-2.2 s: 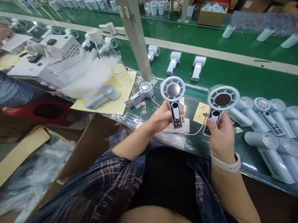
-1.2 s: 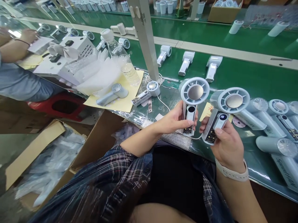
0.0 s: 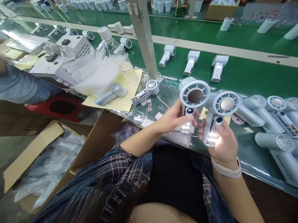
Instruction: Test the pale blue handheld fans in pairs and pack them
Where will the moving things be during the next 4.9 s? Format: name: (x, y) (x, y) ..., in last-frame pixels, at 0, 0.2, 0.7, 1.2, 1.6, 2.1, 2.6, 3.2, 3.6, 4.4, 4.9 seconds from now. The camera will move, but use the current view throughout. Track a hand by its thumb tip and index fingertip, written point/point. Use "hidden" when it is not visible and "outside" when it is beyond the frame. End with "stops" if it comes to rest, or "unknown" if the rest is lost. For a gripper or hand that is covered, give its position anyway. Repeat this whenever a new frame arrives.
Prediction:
pale blue handheld fan: (191, 105) (189, 105) (190, 104) (196, 106) (196, 108) (189, 110) (194, 115) (206, 116) (201, 112) (197, 137) (130, 111)
pale blue handheld fan: (220, 115) (219, 115) (220, 114) (215, 116) (220, 117) (219, 121) (224, 128) (238, 127) (229, 120) (233, 153) (294, 159)
left hand: (196, 119)/(193, 106) (195, 117)/(190, 107) (196, 121)/(192, 110) (188, 106)/(188, 106) (192, 114)/(187, 108) (198, 116)/(199, 118) (193, 112)/(203, 119) (203, 127)/(204, 117) (196, 120)/(196, 115) (201, 135)/(206, 134) (134, 125)/(160, 114)
right hand: (215, 123)/(208, 121) (214, 123)/(208, 120) (222, 120)/(212, 117) (222, 117)/(203, 115) (225, 117)/(209, 115) (221, 124)/(207, 119) (232, 138)/(218, 122) (248, 128)/(230, 123) (232, 117)/(224, 111) (225, 142)/(223, 137) unknown

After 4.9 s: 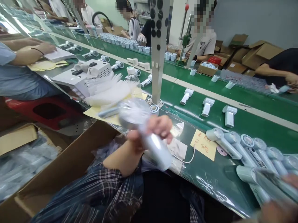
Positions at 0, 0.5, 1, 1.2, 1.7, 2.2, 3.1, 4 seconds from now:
pale blue handheld fan: (144, 127) (155, 118) (222, 156) outside hidden hidden hidden hidden
pale blue handheld fan: (255, 179) outside (230, 174) outside hidden hidden hidden hidden
pale blue handheld fan: (207, 107) (207, 107) (207, 107) (207, 107) (207, 107) (191, 113) (172, 120) (166, 119)
pale blue handheld fan: (229, 115) (229, 115) (229, 115) (229, 115) (229, 115) (207, 117) (182, 119) (177, 117)
white charging cable: (186, 162) (186, 162) (186, 162) (186, 162) (186, 162) (177, 153) (178, 156) (162, 154)
left hand: (150, 138)/(164, 133) (178, 106)/(172, 103) (233, 180)/(228, 142) (226, 164)/(227, 143) unknown

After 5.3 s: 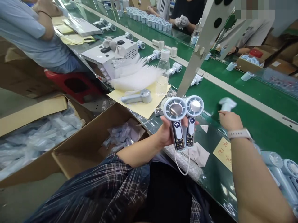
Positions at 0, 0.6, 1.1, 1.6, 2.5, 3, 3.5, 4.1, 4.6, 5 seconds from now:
pale blue handheld fan: (176, 121) (207, 147) (207, 139) (243, 171) (217, 139) (209, 138) (213, 141) stops
pale blue handheld fan: (192, 118) (229, 147) (231, 142) (236, 151) (244, 166) (236, 165) (234, 161) (237, 164) (240, 165) (239, 166)
pale blue handheld fan: (227, 106) hidden hidden (214, 130) stops
white charging cable: (182, 172) (188, 179) (190, 173) (187, 128) stops
left hand: (160, 117)/(184, 129) (194, 147)/(207, 157) (196, 136)/(210, 148) (221, 172)/(219, 156) (220, 162)/(215, 148) (215, 152)/(208, 142) (218, 155)/(209, 144) (217, 159)/(209, 142) (217, 160)/(207, 143) (216, 164)/(209, 140)
right hand: (213, 109)/(212, 109) (216, 159)/(219, 142) (211, 168)/(202, 172) unknown

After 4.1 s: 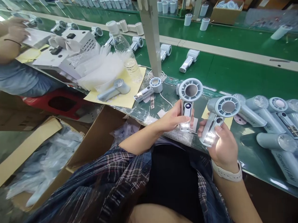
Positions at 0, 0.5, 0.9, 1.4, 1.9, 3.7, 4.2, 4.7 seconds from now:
pale blue handheld fan: (189, 103) (191, 103) (192, 105) (200, 110) (205, 105) (197, 137) (185, 116) (161, 79)
pale blue handheld fan: (219, 118) (223, 118) (221, 119) (227, 121) (238, 118) (234, 153) (295, 162) outside
left hand: (194, 119)/(189, 107) (196, 120)/(189, 109) (198, 124)/(192, 107) (193, 112)/(190, 109) (214, 115)/(209, 115) (198, 133)/(211, 133) unknown
right hand: (214, 125)/(209, 122) (216, 125)/(210, 123) (218, 125)/(212, 120) (233, 125)/(213, 117) (240, 118)/(221, 115) (211, 149)/(225, 135) unknown

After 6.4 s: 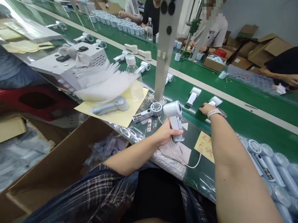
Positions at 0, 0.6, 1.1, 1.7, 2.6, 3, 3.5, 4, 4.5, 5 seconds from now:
pale blue handheld fan: (174, 119) (175, 120) (178, 128) (169, 126) (172, 133) (196, 149) (193, 140) (193, 141) (186, 133) (188, 135)
pale blue handheld fan: (213, 104) (185, 128) (194, 142) (183, 135) (186, 133) (230, 156) (233, 167) (226, 166) (222, 166) (221, 165)
white charging cable: (183, 163) (181, 161) (170, 173) (172, 178) (176, 180) (168, 133) stops
left hand: (185, 132)/(178, 121) (171, 120)/(182, 125) (164, 129)/(183, 136) (156, 120)/(178, 134) (156, 133)/(179, 138) (186, 158)/(190, 139) (200, 174)/(192, 147) (196, 170)/(191, 148) (192, 149)/(186, 138) (193, 152)/(187, 141)
right hand: (200, 97)/(201, 96) (202, 149)/(201, 150) (177, 164)/(179, 169) (182, 161)/(178, 165) (186, 159)/(183, 167) (199, 166)/(202, 155) (214, 172)/(211, 161) (208, 167)/(206, 159) (210, 167)/(205, 159) (211, 165)/(205, 157)

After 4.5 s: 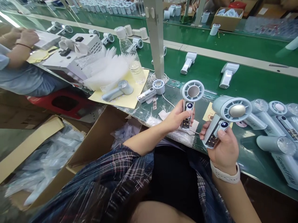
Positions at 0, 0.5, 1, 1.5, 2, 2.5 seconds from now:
pale blue handheld fan: (190, 102) (192, 104) (193, 106) (200, 113) (194, 114) (202, 115)
pale blue handheld fan: (227, 118) (226, 118) (224, 118) (226, 121) (220, 123) (232, 124)
left hand: (196, 113)/(191, 107) (196, 116)/(192, 110) (200, 117)/(191, 108) (195, 113)/(192, 111) (199, 120)/(197, 116) (201, 120)/(198, 114)
right hand: (217, 128)/(212, 123) (218, 127)/(212, 122) (221, 126)/(217, 121) (229, 123)/(211, 118) (222, 123)/(211, 125) (242, 125)/(226, 120)

